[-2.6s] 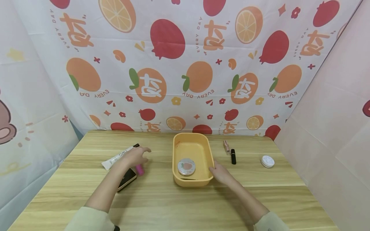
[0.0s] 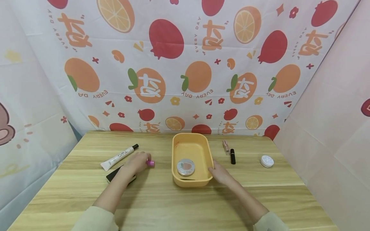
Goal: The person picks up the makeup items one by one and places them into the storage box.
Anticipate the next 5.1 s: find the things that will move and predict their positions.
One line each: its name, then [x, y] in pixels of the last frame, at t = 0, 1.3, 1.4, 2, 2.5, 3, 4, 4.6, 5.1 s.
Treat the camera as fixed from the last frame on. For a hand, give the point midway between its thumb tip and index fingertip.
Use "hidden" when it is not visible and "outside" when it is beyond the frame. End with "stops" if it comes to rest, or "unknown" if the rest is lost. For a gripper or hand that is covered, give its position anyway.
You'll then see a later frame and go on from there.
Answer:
pink lip balm tube: [149, 163] [158, 152] [159, 152] [161, 152] [165, 151] [169, 150] [173, 153] [176, 154] [178, 153]
left hand: [140, 165] [148, 154] [148, 154] [152, 154] [156, 153] [160, 153] [164, 156] [167, 156] [169, 156]

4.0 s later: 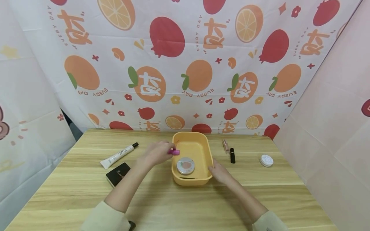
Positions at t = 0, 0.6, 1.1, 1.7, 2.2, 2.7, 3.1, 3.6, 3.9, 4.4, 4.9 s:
pink lip balm tube: [173, 152] [176, 153] [178, 153] [181, 155] [183, 156] [185, 156] [187, 156] [189, 157] [190, 157] stops
left hand: [164, 155] [167, 155] [169, 155] [172, 157] [174, 159] [176, 158] [177, 158] [180, 159] [181, 160] [183, 161] [184, 162]

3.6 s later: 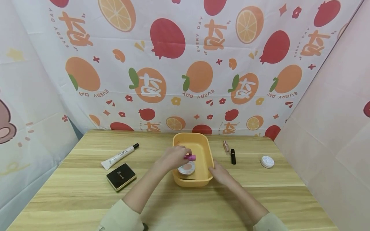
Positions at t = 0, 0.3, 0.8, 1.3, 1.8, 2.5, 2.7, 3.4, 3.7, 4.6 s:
pink lip balm tube: [190, 158] [191, 158] [192, 160] [193, 160] [195, 164] [196, 166] [197, 166] [195, 177] stops
left hand: [180, 160] [182, 161] [183, 162] [184, 163] [185, 166] [187, 168] [187, 169] [186, 167] [185, 166] [179, 164]

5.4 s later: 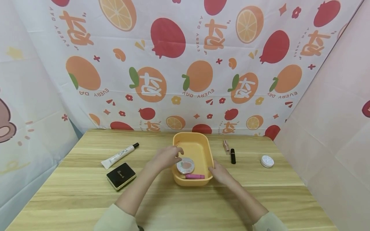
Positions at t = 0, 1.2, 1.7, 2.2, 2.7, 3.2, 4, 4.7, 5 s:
left hand: [172, 158] [156, 153] [148, 157] [145, 158] [140, 160] [133, 162] [120, 168] [120, 174] [120, 175]

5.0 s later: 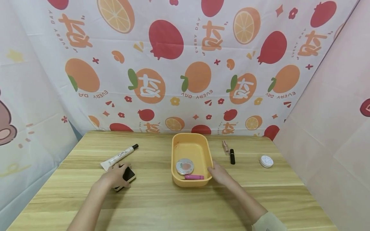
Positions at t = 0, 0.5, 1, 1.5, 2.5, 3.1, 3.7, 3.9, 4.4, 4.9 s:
black square compact with gold trim: [122, 178] [122, 177] [125, 175] [128, 173] [133, 168] [137, 166] [141, 162] [145, 159] [151, 155] [157, 155]
left hand: [120, 176] [120, 176] [123, 174] [126, 172] [131, 168] [134, 166] [139, 162] [143, 159] [149, 155] [155, 155]

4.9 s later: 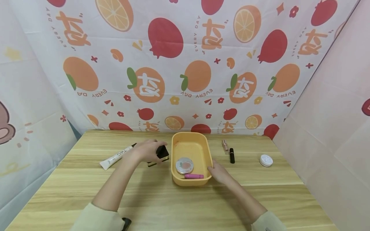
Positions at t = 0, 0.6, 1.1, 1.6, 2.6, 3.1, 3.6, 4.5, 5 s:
black square compact with gold trim: [157, 155] [162, 156] [166, 155] [173, 156] [182, 159] [184, 160] [185, 160] [185, 162] [185, 164]
left hand: [155, 155] [160, 155] [165, 154] [171, 156] [180, 159] [182, 160] [183, 160] [183, 162] [182, 154]

